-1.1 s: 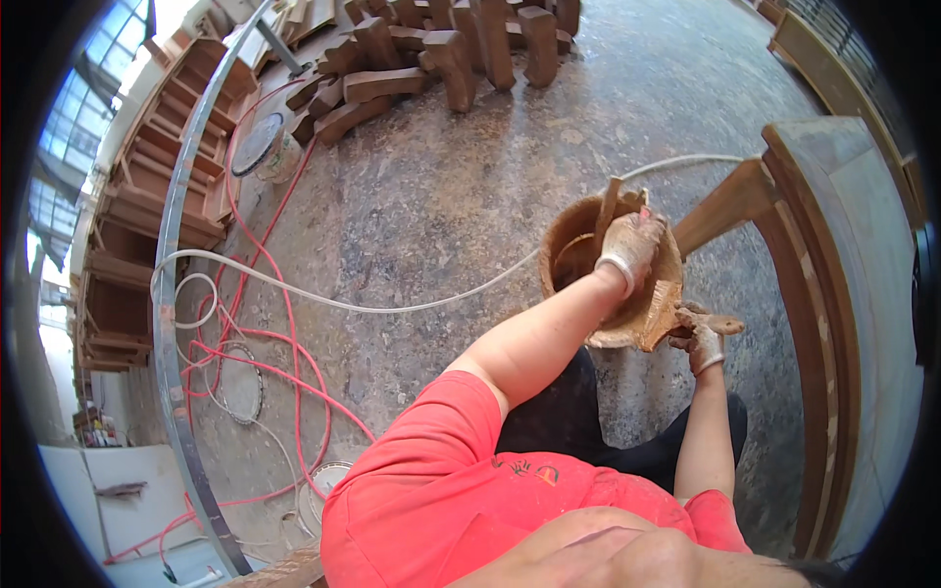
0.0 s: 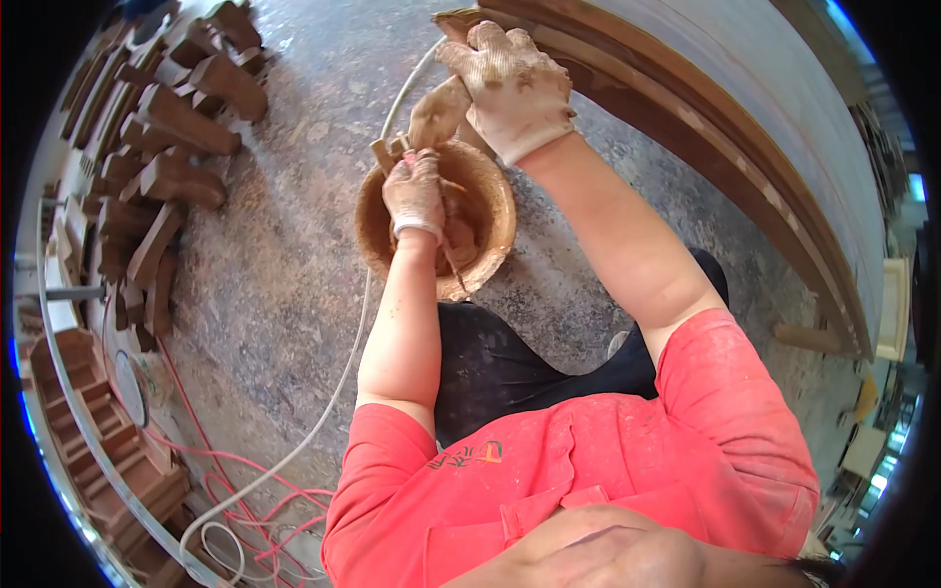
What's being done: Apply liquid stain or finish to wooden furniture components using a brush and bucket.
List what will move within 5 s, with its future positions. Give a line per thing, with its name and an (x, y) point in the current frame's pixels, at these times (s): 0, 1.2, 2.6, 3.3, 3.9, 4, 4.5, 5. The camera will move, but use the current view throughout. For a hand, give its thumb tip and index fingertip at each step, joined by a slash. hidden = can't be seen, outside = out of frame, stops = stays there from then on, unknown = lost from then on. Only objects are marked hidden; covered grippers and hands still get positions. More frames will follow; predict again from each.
stain-coated bucket: (441, 223) (481, 225) (442, 225) (437, 240) stops
wide wooden-handled brush: (445, 100) (782, 247) (796, 296) (488, 128) (462, 168) (465, 172) (508, 162) (513, 158)
left hand: (426, 153)/(433, 162) (442, 161)/(449, 158) (400, 157)/(408, 153) (355, 220)/(355, 209) (372, 246)/(366, 228) stops
right hand: (482, 76)/(462, 51) (791, 276)/(786, 258) (802, 300)/(804, 302) (487, 102)/(481, 91) (462, 165)/(462, 158) (470, 167)/(472, 163) (512, 140)/(503, 135) (515, 140)/(509, 137)

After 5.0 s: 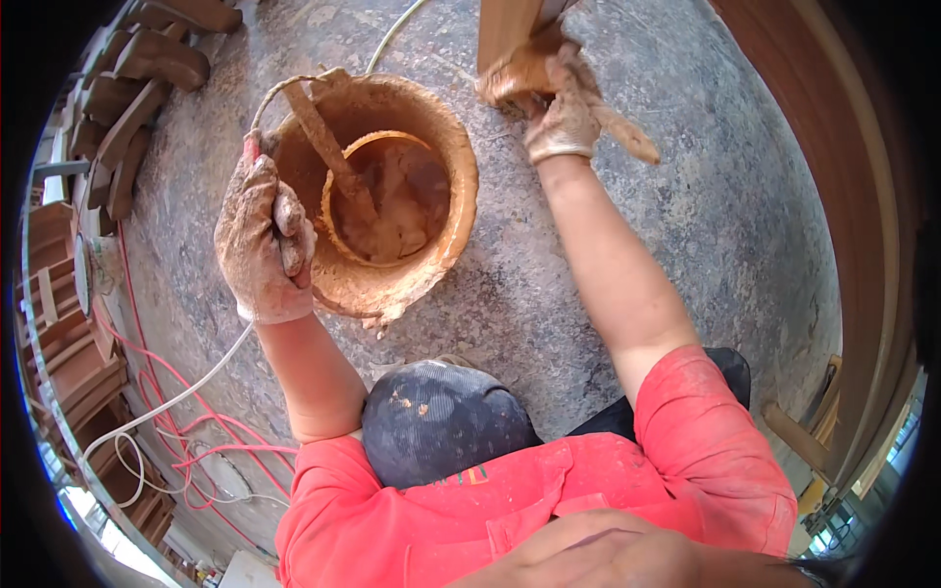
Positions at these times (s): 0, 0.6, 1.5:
stain-coated bucket: (373, 196) (346, 239) (445, 195)
wide wooden-handled brush: (551, 88) (379, 160) (729, 317)
left hand: (264, 181)/(269, 150) (275, 188)/(282, 157) (334, 200)/(312, 103)
right hand: (563, 62)/(555, 55) (374, 181)/(387, 178) (747, 334)/(741, 310)

